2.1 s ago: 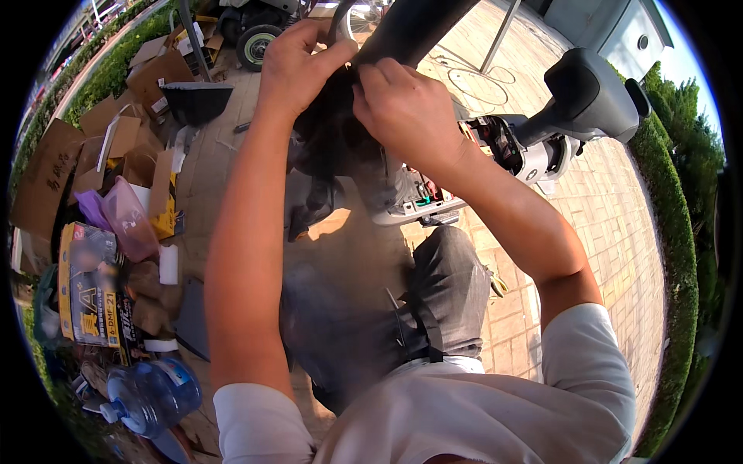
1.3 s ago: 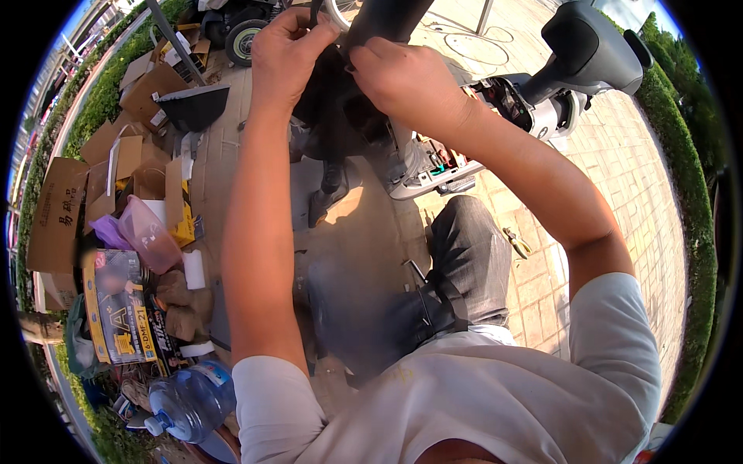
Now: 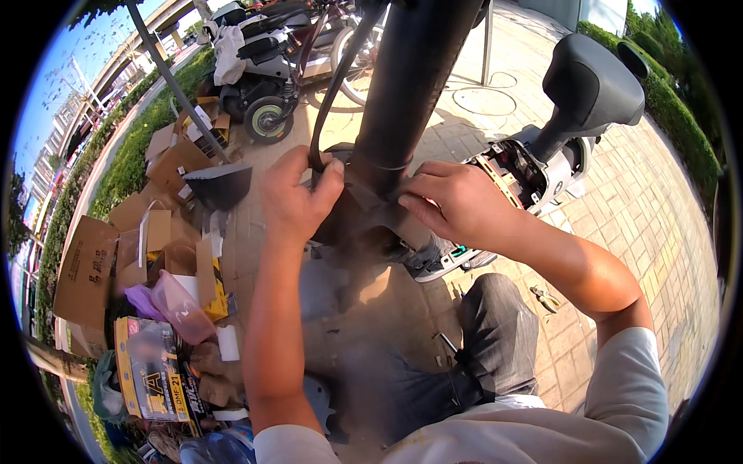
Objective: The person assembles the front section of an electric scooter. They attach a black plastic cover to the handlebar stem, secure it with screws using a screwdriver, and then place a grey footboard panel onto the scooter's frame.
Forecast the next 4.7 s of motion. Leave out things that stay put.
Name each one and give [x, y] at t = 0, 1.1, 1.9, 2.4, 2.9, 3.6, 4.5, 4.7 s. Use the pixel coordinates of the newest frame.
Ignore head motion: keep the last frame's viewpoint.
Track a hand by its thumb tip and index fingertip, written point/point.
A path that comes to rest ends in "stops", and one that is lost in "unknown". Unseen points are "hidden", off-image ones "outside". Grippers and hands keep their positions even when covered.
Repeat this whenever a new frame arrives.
black plastic stem cover: [346, 195] [334, 184] [333, 182] [338, 180] [342, 181] [342, 194] [351, 190] [352, 189]
left hand: [336, 165]/[324, 162] [343, 180]/[329, 154] [343, 183]/[329, 159] [336, 173]/[328, 161] [341, 163]/[334, 158] [350, 162]/[332, 153] [356, 184]/[348, 169] [356, 185]/[347, 171]
right hand: [412, 192]/[410, 185] [345, 157]/[322, 155] [340, 155]/[321, 156] [341, 148]/[330, 143] [402, 191]/[412, 178] [401, 197]/[396, 193] [409, 200]/[402, 194] [414, 210]/[404, 186]

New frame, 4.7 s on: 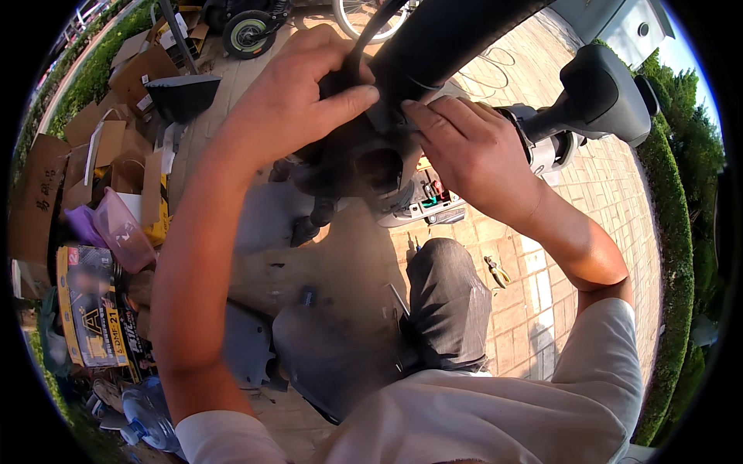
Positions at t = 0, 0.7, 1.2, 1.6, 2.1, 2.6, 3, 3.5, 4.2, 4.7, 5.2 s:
black plastic stem cover: [354, 99] [339, 109] [332, 111] [340, 110] [350, 111] [333, 105] [336, 97] [341, 92] [334, 103] [327, 109] [322, 109]
left hand: [361, 95]/[354, 77] [330, 123]/[327, 77] [323, 127]/[317, 78] [333, 119]/[322, 76] [336, 92]/[329, 57] [318, 95]/[341, 52] [319, 87]/[340, 65] [330, 63]/[336, 53] [340, 66]/[336, 56] [344, 70]/[335, 74] [353, 75]/[339, 71]
right hand: [420, 140]/[418, 110] [358, 162]/[399, 81] [355, 161]/[400, 84] [367, 154]/[400, 87] [392, 158]/[437, 99] [380, 149]/[361, 85] [363, 147]/[376, 78] [364, 113]/[374, 69] [360, 129]/[374, 83] [369, 160]/[374, 90] [376, 162]/[377, 110]

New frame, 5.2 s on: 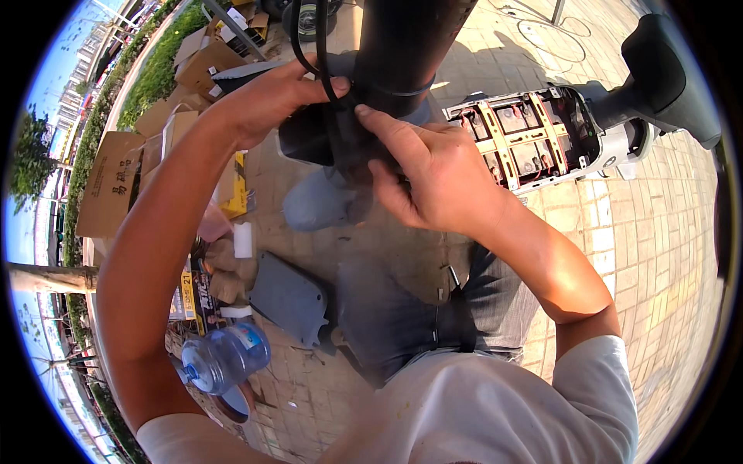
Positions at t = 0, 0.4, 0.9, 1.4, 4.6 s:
black plastic stem cover: [327, 119] [327, 122] [323, 124] [322, 126] [303, 142]
left hand: [353, 81]/[355, 71] [357, 85]/[348, 78] [356, 96]/[348, 85] [353, 101]/[368, 82] [323, 36]/[329, 27]
right hand: [379, 167]/[372, 118] [380, 175]/[366, 116] [370, 170]/[360, 101] [371, 175]/[361, 107] [383, 296]/[380, 283]

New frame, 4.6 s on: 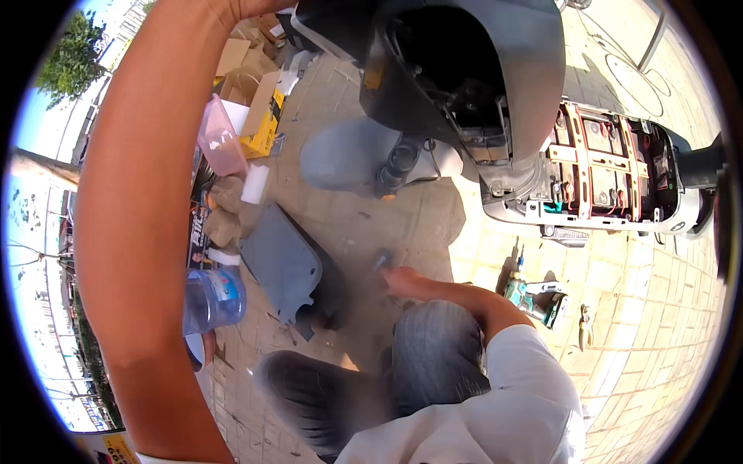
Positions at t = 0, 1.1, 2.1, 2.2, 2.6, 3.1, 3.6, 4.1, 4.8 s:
black plastic stem cover: [337, 23] [467, 52] [444, 66] [440, 62] [436, 43] [435, 52] [436, 57] [443, 57] [447, 43]
green-handled screwdriver: [381, 263] [612, 258] [517, 68] [510, 46] [484, 109] [525, 280] [505, 128] [553, 109] [424, 112]
right hand: [386, 293]/[388, 277] [605, 328]/[597, 251] [501, 117]/[515, 92] [489, 102]/[517, 85] [398, 250]/[537, 162] [442, 354]/[526, 284] [489, 104]/[487, 135] [482, 90]/[491, 119] [399, 140]/[442, 164]

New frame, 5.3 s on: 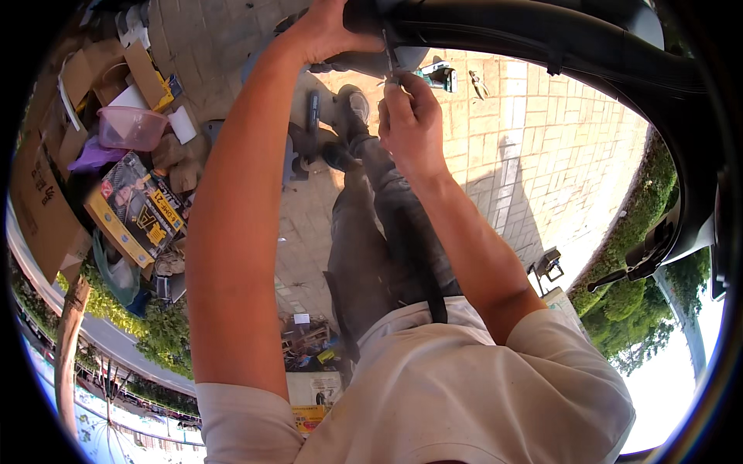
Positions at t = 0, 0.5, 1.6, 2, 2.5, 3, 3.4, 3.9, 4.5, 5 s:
black plastic stem cover: [360, 21] [367, 28] [368, 27] [365, 29] [370, 23] [373, 16] [378, 14] [369, 17] stops
green-handled screwdriver: [392, 77] [399, 91] [395, 83] [397, 90] [436, 114] [437, 70] [440, 66] [441, 56] [451, 52] [442, 34]
left hand: [374, 43]/outside [389, 53]/outside [383, 32]/outside [378, 25]/outside [391, 23]/outside [385, 5]/outside outside outside [401, 36]/[351, 1] [392, 31]/outside
right hand: [391, 85]/[383, 79] [404, 89]/[394, 82] [405, 79]/[390, 75] [405, 86]/[394, 81] [438, 121]/[430, 110] [416, 52]/[425, 48] [414, 51]/[425, 45] [413, 42]/[426, 39] [428, 52]/[420, 27] [424, 38]/[413, 19]

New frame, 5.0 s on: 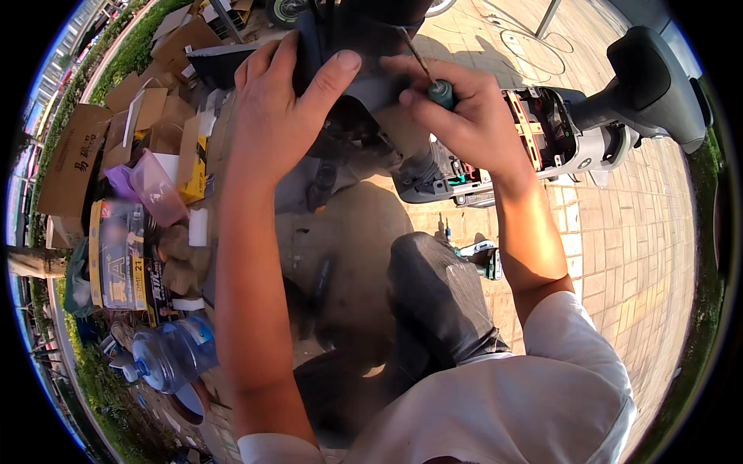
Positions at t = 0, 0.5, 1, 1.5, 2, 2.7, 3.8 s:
black plastic stem cover: [331, 64] [320, 65] [314, 65] [325, 56] [321, 55] [331, 51] [342, 55]
green-handled screwdriver: [437, 88] [415, 95] [404, 93] [506, 75] outside outside [384, 28]
left hand: [350, 72]/[296, 36] [321, 76]/[314, 41] [330, 68]/[288, 39] [333, 67]/[294, 41] [358, 70]/[306, 21] [357, 75]/[339, 11] [353, 95]/[358, 15]
right hand: [409, 95]/[387, 63] [403, 104]/[368, 63] [383, 108]/[345, 68] [460, 57]/[447, 67] outside outside [443, 40]/[398, 18]

